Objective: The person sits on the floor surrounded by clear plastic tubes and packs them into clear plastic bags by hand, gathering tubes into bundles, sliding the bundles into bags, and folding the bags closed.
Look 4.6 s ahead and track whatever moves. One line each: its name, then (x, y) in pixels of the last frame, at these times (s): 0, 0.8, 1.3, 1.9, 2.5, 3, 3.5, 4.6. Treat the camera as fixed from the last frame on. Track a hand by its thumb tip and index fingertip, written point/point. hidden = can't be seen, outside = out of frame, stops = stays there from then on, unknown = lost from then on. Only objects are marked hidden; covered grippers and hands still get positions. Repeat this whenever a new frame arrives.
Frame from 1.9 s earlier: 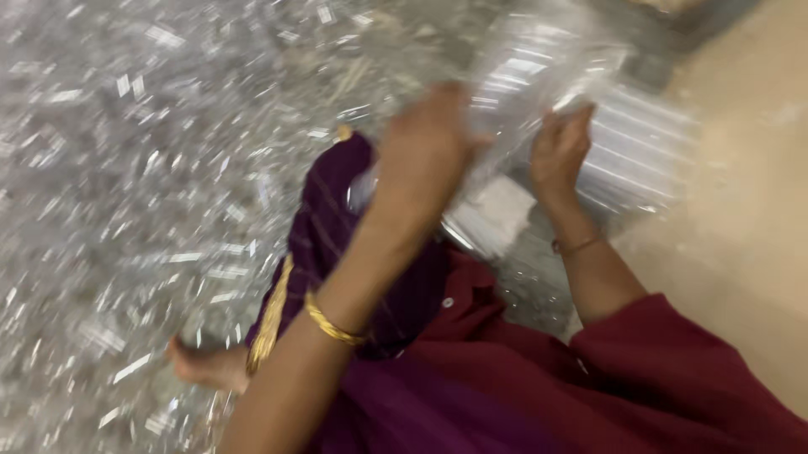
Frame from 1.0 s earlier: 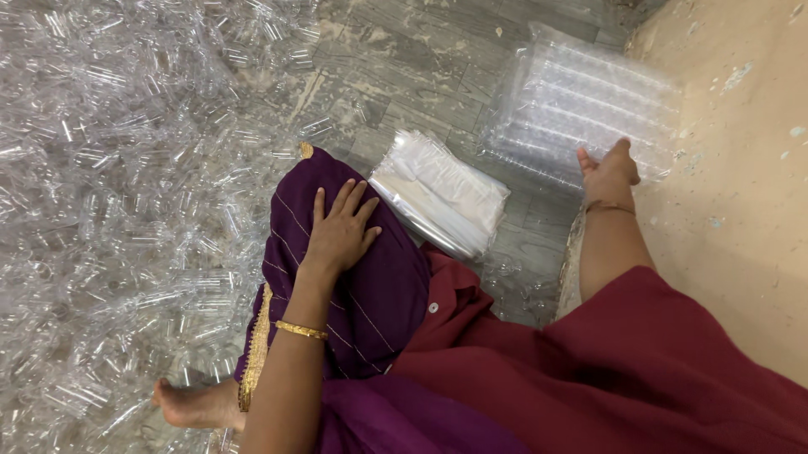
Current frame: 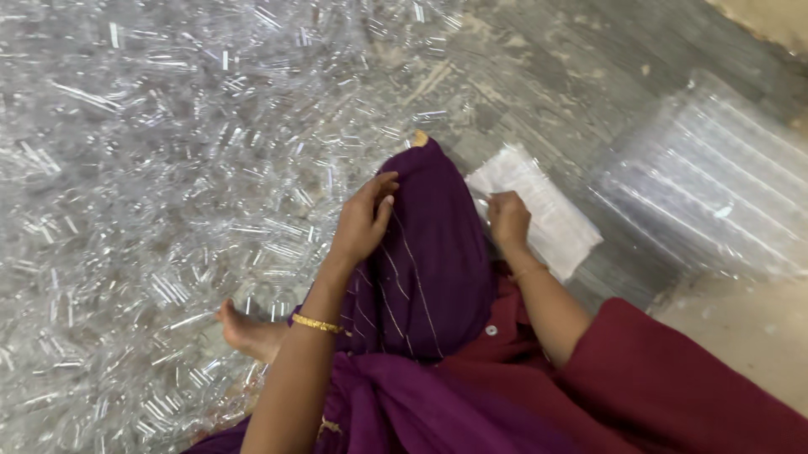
stack of empty plastic bags: (537, 212) (496, 191) (486, 196) (488, 198) (524, 192) (482, 200) stops
single empty clear plastic bag: hidden (467, 223) (443, 213) (448, 221) (372, 212) (333, 225) (295, 231) (293, 214)
left hand: (390, 199)/(393, 176) (419, 191)/(419, 195) (411, 196)/(417, 193) (398, 189)/(406, 192) (248, 204)/(256, 202) (203, 236)/(209, 232) (181, 260)/(185, 255) (232, 228)/(236, 198)
right hand: (491, 195)/(492, 194) (488, 178)/(484, 175) (427, 186)/(450, 149) (427, 205)/(434, 158) (513, 207)/(524, 178) (380, 167)/(386, 162) (342, 156)/(357, 170) (337, 184)/(350, 176)

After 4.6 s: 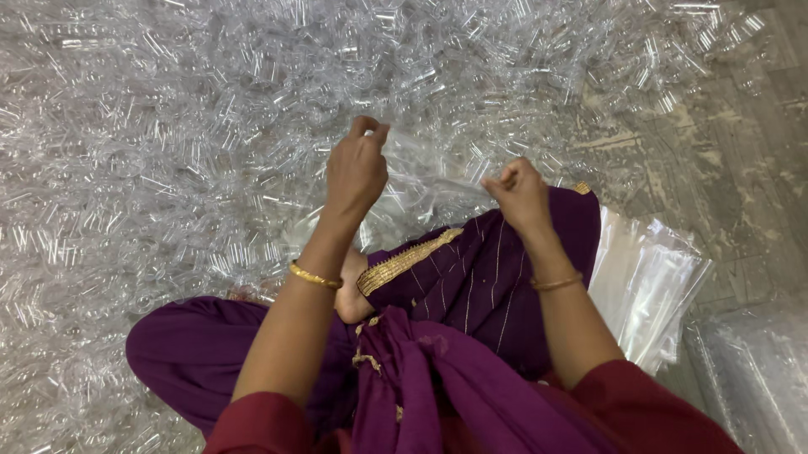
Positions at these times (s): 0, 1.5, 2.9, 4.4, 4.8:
single empty clear plastic bag: (429, 177) (464, 255) (298, 273) (345, 294) (345, 294)
left hand: (379, 156)/(397, 134) (398, 101)/(388, 99) (375, 227)/(360, 211) (374, 200)/(379, 192) (386, 212)/(389, 195)
right hand: (479, 177)/(496, 177) (363, 214)/(356, 209) (509, 153)/(536, 145) (446, 196)/(446, 164) (421, 208)/(417, 185)

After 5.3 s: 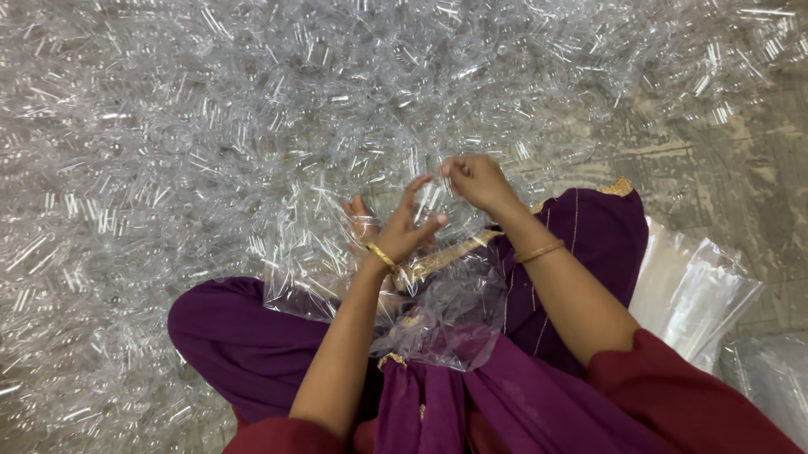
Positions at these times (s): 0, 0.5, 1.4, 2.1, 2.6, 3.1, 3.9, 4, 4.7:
bundle of clear plastic tubes: (432, 192) (415, 176) (420, 181) (399, 171) (408, 168) (348, 100) (292, 73) (288, 71) (383, 83)
left hand: (443, 219)/(426, 178) (404, 191)/(401, 174) (422, 207)/(407, 162) (378, 208)/(373, 162) (366, 208)/(373, 167) (378, 161)/(344, 122) (365, 128)/(333, 96) (360, 126)/(326, 96) (409, 144)/(395, 105)
right hand: (444, 172)/(440, 171) (433, 159)/(422, 144) (436, 155)/(437, 158) (429, 148)/(415, 141) (451, 136)/(440, 136) (411, 187)/(423, 160) (426, 207)/(432, 146) (429, 206)/(437, 146) (434, 202)/(442, 163)

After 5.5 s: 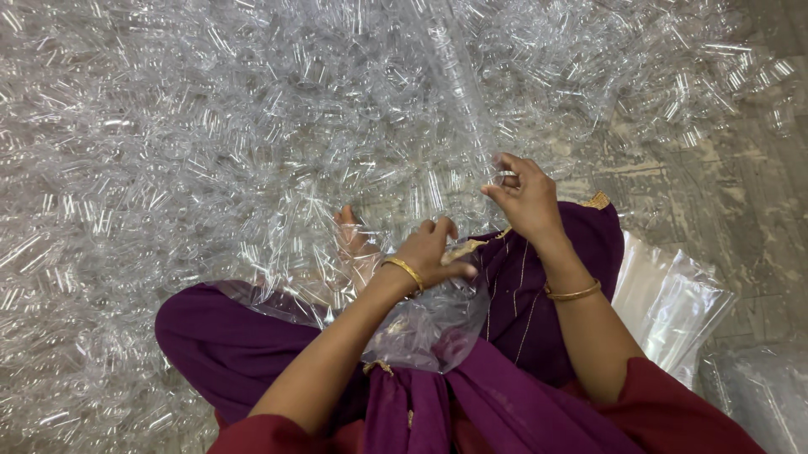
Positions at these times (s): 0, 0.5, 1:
single empty clear plastic bag: (366, 288) (358, 289) (332, 258)
bundle of clear plastic tubes: (461, 88) (474, 108) (471, 129)
left hand: (461, 277)/(449, 244) (468, 283)/(463, 263) (410, 201)/(412, 188)
right hand: (484, 189)/(497, 155) (495, 191)/(509, 156) (520, 212)/(528, 172)

